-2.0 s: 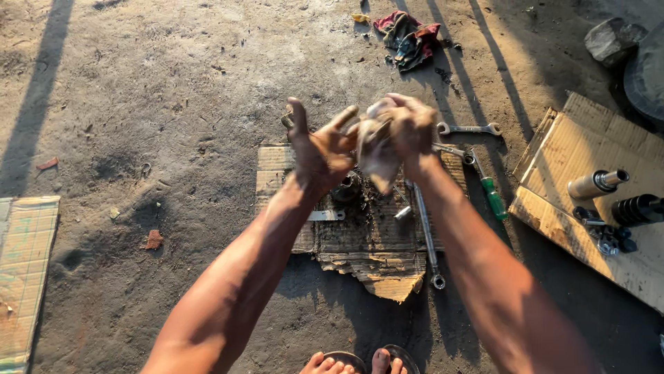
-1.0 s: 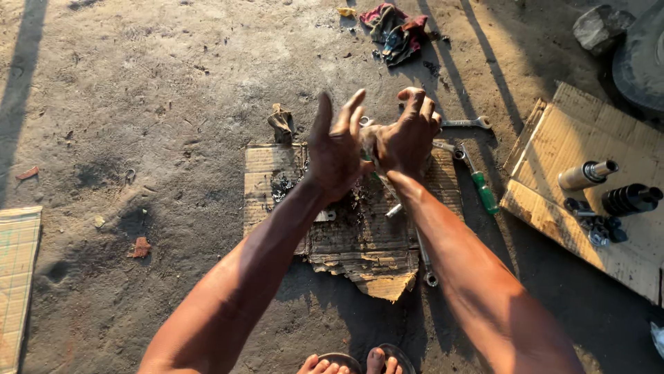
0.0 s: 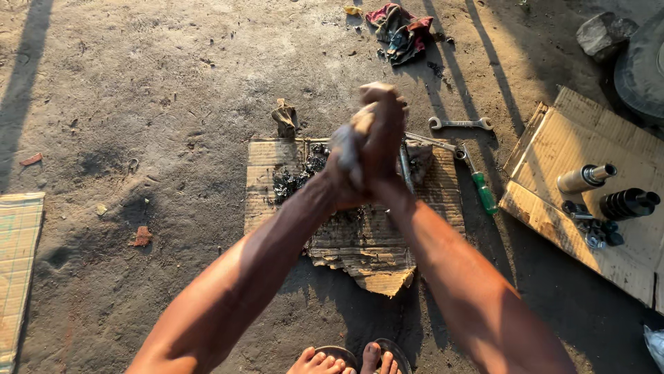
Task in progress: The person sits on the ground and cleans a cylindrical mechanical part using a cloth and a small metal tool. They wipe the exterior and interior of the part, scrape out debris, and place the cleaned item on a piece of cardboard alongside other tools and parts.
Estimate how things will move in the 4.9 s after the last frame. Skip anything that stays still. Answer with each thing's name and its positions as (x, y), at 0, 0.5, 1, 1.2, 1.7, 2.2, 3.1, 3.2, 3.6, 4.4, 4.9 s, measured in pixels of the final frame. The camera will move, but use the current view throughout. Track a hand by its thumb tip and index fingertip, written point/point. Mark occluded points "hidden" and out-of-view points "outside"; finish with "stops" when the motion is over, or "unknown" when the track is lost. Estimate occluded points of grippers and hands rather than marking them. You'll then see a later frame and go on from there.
dirty white cloth: (355, 138) (371, 147) (364, 138) (351, 128) (346, 151) (325, 115) (330, 105) (335, 107) (337, 125) (412, 153) (399, 168)
flat metal scraper blade: (313, 214) (313, 214) (313, 214) (313, 214) (313, 214) (313, 214) (313, 214) (313, 214) (313, 214) (313, 214) (316, 200)
left hand: (360, 126)/(398, 137) (367, 138)/(372, 145) (335, 123)/(334, 140) (327, 110)/(344, 113) (360, 125)/(371, 126) (320, 109)/(344, 108) (347, 115)/(362, 114) (340, 115)/(340, 100) (353, 113)/(355, 99) (310, 195)/(307, 187) (300, 200)/(296, 196)
right hand: (357, 113)/(364, 97) (388, 119)/(383, 102) (398, 109)/(399, 108) (402, 113)/(395, 102) (344, 131)/(358, 102) (353, 133)/(336, 130) (339, 146)/(333, 87) (349, 144)/(351, 88) (352, 155)/(346, 141) (413, 115)/(420, 132) (393, 140)/(404, 140)

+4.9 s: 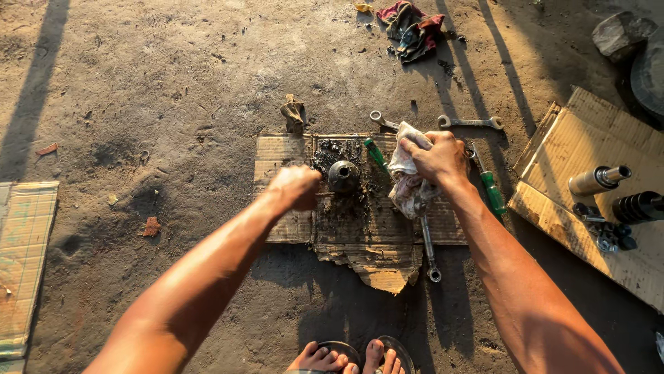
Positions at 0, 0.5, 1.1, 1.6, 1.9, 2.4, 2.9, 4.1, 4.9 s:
dirty white cloth: (409, 171) (366, 130) (413, 147) (376, 145) (368, 146) (365, 165) (376, 188) (363, 162) (409, 131)
flat metal scraper blade: (323, 194) (335, 180) (363, 149) (357, 124) (352, 126) (344, 128) (349, 134) (355, 131) hidden
left hand: (307, 197)/(304, 193) (355, 144)/(356, 154) (367, 155)/(367, 161) (351, 118)/(343, 143) (358, 116)/(357, 135) (351, 114)/(350, 132) (332, 109)/(332, 122) (354, 120)/(349, 137) (389, 163)/(376, 174)
right hand: (404, 143)/(415, 143) (359, 136)/(360, 132) (425, 135)/(422, 119) (372, 146)/(373, 133) (360, 141)/(364, 131) (382, 144)/(374, 143) (376, 169)/(376, 175) (369, 164)/(358, 162) (401, 136)/(397, 138)

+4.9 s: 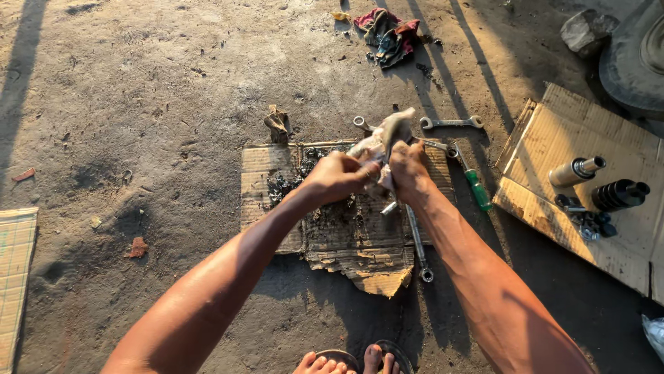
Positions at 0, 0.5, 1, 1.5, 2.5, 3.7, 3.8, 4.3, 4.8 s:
dirty white cloth: (384, 140) (391, 144) (402, 147) (447, 184) (455, 217) stops
flat metal scraper blade: hidden hidden hidden (341, 149) (396, 161) (377, 146) (381, 143) (383, 133) (379, 135)
dark cylindrical metal part: (325, 187) (325, 187) (325, 187) (325, 187) (333, 177) (334, 160) (336, 160) (343, 164) (345, 163)
left hand: (371, 168)/(360, 179) (375, 163)/(364, 178) (386, 186)/(379, 188) (339, 163)/(334, 157) (334, 197)/(328, 166) (340, 141)/(333, 140) (345, 138)/(342, 144) (350, 136)/(349, 148) (351, 134)/(344, 148)
right hand: (381, 141)/(377, 143) (390, 144)/(384, 140) (408, 115)/(393, 132) (452, 151)/(452, 154) (394, 154)/(394, 161) (363, 150)/(367, 153) (366, 147)/(369, 151) (367, 140)/(372, 143) (365, 142)/(374, 148)

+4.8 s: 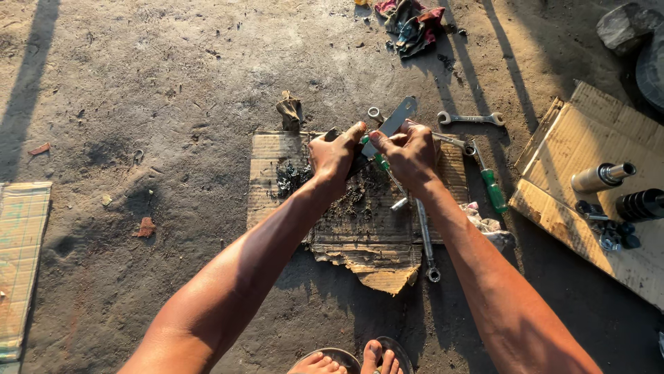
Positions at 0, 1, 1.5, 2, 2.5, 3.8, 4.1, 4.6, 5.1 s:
flat metal scraper blade: (390, 126) (384, 130) (395, 126) (380, 133) (372, 136) (350, 147) (355, 137) (373, 122) (384, 128)
dark cylindrical metal part: (352, 156) (345, 152) (352, 164) (357, 168) (352, 163) (340, 166) (340, 164) (339, 160) (332, 151)
left hand: (361, 124)/(354, 139) (370, 126)/(347, 139) (357, 128)/(360, 140) (356, 137)/(363, 143) (350, 132)/(361, 140) (343, 134)/(355, 144) (342, 132)/(352, 145) (341, 132)/(348, 148) (324, 125)/(341, 136)
right hand: (375, 133)/(384, 140) (373, 147)/(374, 142) (379, 137)/(384, 137) (375, 141)/(371, 141) (377, 149)/(365, 141) (342, 166)/(344, 157) (342, 157)/(345, 151) (362, 135)/(364, 132) (374, 142)/(369, 140)

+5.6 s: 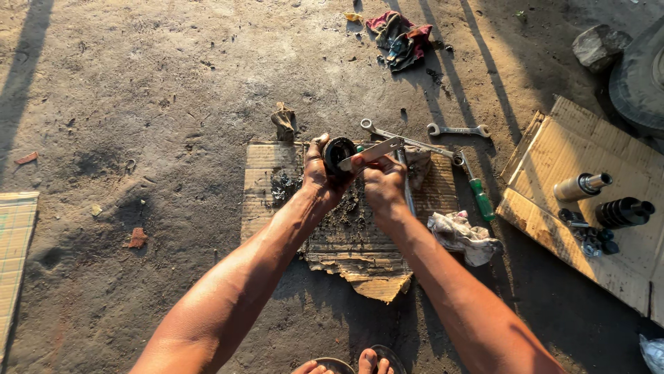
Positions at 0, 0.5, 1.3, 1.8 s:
flat metal scraper blade: (371, 153) (384, 160) (384, 156) (381, 149)
dark cylindrical metal part: (339, 157) (333, 155) (337, 169) (341, 171)
left hand: (322, 134)/(343, 143) (313, 129)/(334, 138) (332, 168)/(345, 136) (341, 175)/(353, 142)

